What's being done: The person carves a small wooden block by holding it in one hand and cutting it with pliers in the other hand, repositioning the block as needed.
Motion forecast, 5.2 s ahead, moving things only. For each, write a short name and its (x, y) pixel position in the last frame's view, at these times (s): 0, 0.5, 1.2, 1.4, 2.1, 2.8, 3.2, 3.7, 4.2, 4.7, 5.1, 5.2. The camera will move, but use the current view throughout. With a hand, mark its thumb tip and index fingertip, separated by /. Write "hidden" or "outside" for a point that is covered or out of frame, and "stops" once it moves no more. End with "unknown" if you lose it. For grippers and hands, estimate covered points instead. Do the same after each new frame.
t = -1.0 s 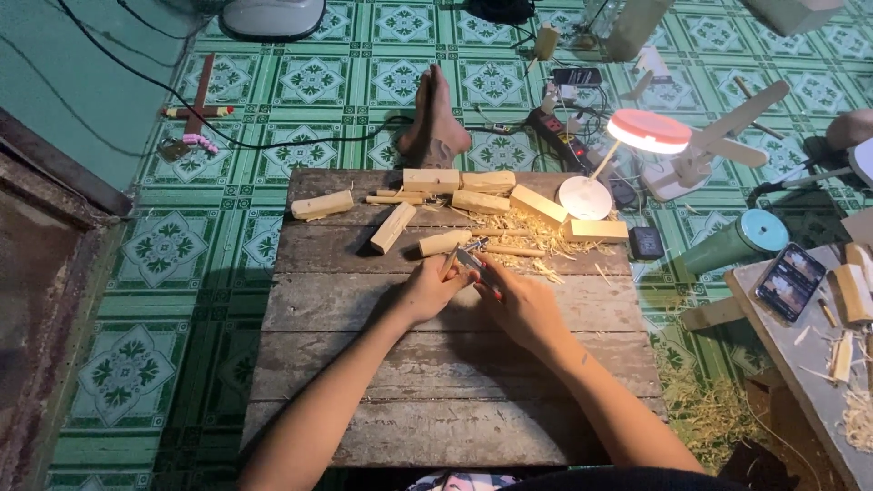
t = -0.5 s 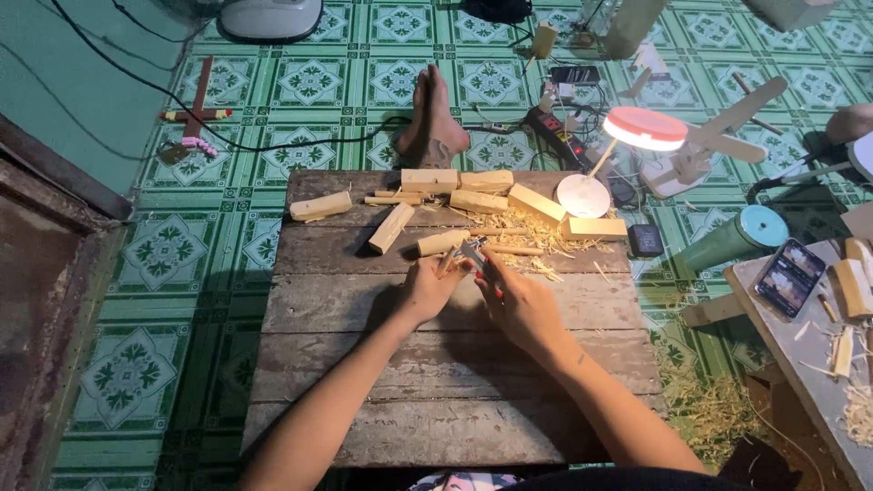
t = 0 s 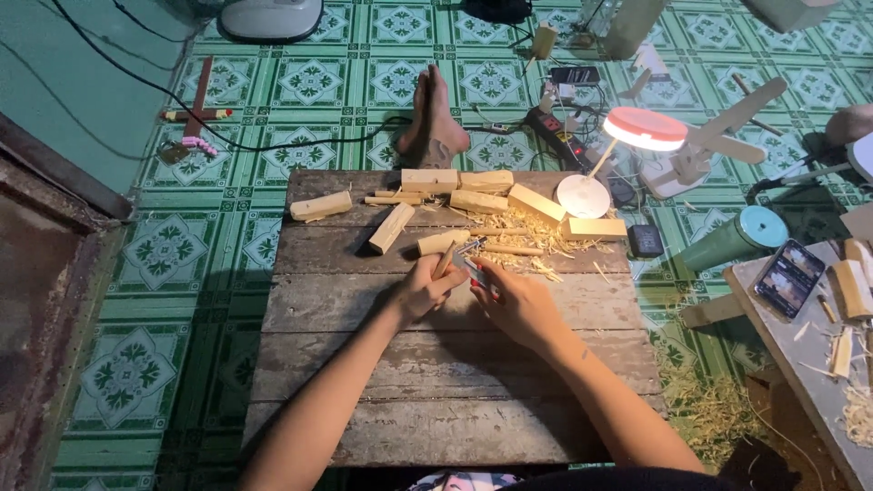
small thin wooden stick: (445, 261) (446, 264) (447, 264) (448, 266) (445, 261) (452, 264) (451, 261) (454, 266) (460, 276) (459, 273) (453, 255) (453, 256)
red-handled metal cutting tool: (479, 276) (477, 272) (477, 275) (477, 274) (478, 270) (496, 260) (484, 264) (486, 265) (491, 268) (487, 275) stops
left hand: (468, 270)/(449, 282) (471, 271)/(457, 284) (473, 263)/(454, 277) (476, 265)/(457, 280) (472, 266)/(453, 281) (467, 263)/(453, 288) (459, 257)/(465, 265) (472, 271)/(471, 265) (474, 280)/(468, 273) (471, 272)/(477, 267) (462, 267)/(459, 250) (471, 278)/(462, 272)
right hand: (473, 293)/(471, 259) (478, 289)/(475, 254) (476, 293)/(472, 262) (480, 290)/(476, 257) (480, 288)/(479, 258) (493, 273)/(494, 241) (483, 281)/(485, 252) (483, 283)/(485, 257) (482, 275)/(487, 259) (478, 283)/(481, 256) (484, 285)/(480, 252) (483, 290)/(477, 257)

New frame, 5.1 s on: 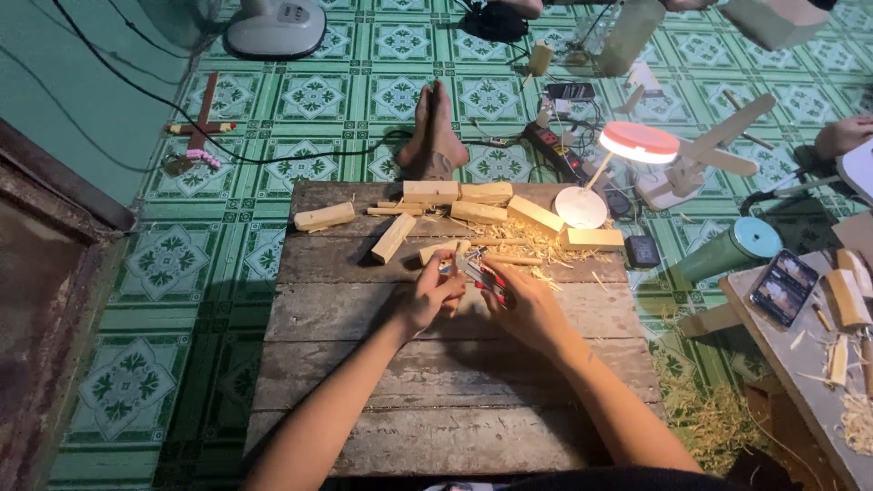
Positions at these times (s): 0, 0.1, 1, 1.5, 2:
left hand: (462, 275)/(459, 259) (472, 286)/(463, 280) (474, 270)/(454, 288) (476, 278)/(458, 286) (474, 273)/(457, 294)

